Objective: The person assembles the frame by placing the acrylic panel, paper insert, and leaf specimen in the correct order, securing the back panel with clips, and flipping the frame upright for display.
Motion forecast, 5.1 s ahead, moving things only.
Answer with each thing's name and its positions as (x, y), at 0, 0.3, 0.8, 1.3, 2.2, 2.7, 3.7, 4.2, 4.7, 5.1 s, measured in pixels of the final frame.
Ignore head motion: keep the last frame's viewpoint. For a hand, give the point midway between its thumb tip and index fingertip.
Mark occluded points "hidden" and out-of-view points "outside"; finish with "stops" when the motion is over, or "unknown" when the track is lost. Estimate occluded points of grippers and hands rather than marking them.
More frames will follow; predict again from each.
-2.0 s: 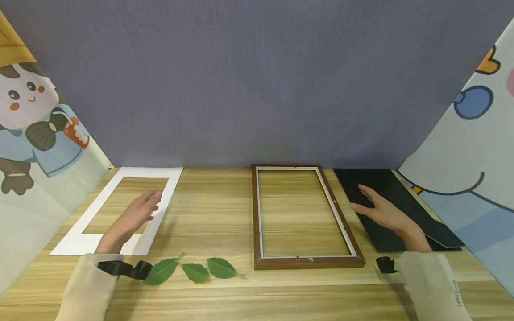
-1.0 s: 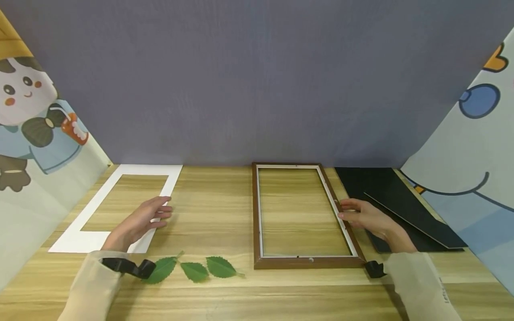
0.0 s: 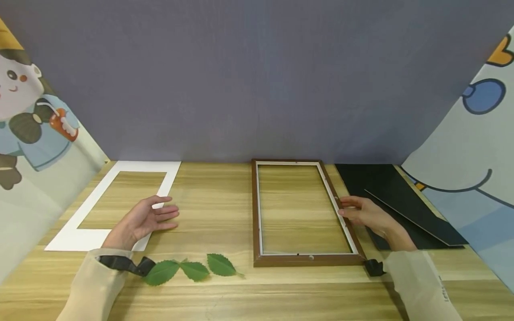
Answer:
brown wooden picture frame: (300, 210) (300, 210) (300, 210) (301, 210) (313, 212) (309, 211) stops
small green leaf: (195, 271) (195, 271) (195, 271) (197, 278) (197, 278) (199, 283) stops
left hand: (171, 198) (172, 198) (170, 197) (170, 198) (173, 196) (176, 197) (201, 207) (203, 210) (190, 199) (187, 198)
right hand: (343, 206) (343, 206) (344, 211) (344, 211) (357, 211) (354, 212) stops

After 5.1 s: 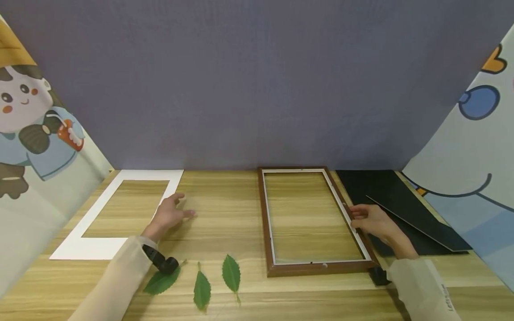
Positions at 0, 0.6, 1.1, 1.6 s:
left hand: (190, 205) (195, 228) (193, 234) (182, 226)

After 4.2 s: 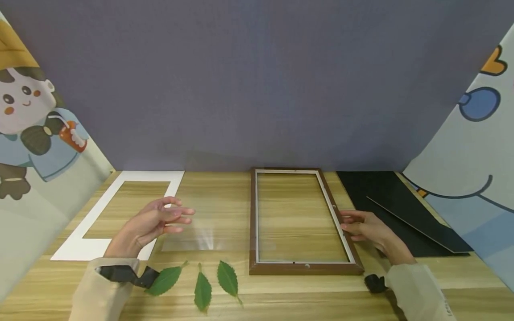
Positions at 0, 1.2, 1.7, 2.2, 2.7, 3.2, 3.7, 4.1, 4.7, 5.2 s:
clear acrylic panel: (219, 204) (260, 213) (273, 214) (283, 213) (293, 214) (298, 215) stops
left hand: (182, 211) (220, 220) (235, 220) (245, 219) (257, 221) (263, 222) stops

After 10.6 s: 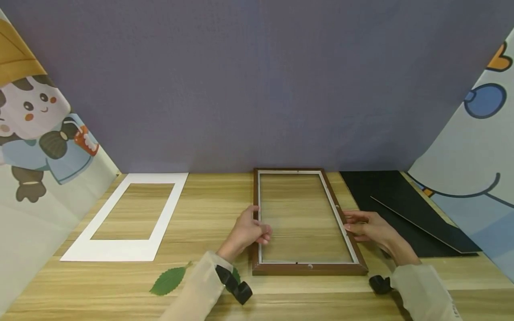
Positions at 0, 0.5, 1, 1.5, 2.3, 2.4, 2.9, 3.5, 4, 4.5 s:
brown wooden picture frame: (302, 218) (302, 218) (302, 218) (301, 218) (297, 222) (295, 223) (295, 226) (294, 229) (292, 216) (292, 214)
clear acrylic panel: (302, 217) (302, 217) (302, 217) (301, 217) (297, 222) (296, 223) (295, 226) (295, 229) (292, 217) (292, 215)
left hand: (267, 219) (266, 218) (264, 219) (266, 222) (255, 221) (254, 222) (251, 227) (251, 229) (253, 218) (253, 217)
right hand: (348, 221) (347, 221) (347, 221) (347, 221) (344, 226) (344, 226) (326, 194) (303, 176) (291, 166) (291, 165)

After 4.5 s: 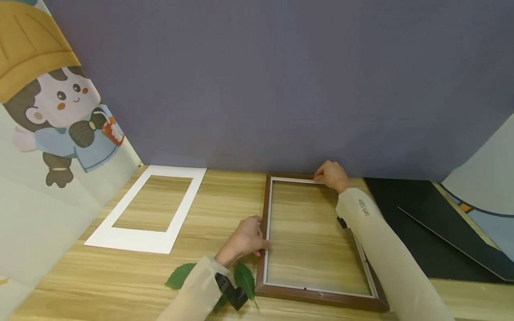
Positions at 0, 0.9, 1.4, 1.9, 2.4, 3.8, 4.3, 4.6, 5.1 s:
white paper mat insert: (153, 206) (153, 206) (153, 206) (153, 206) (153, 206) (153, 206) (153, 206) (150, 206) (169, 208)
left hand: (268, 233) (266, 232) (252, 228) (210, 217) (168, 213) (111, 201) (106, 205) (111, 209) (128, 207)
right hand: (317, 179) (328, 191) (347, 217) (368, 238) (366, 254) stops

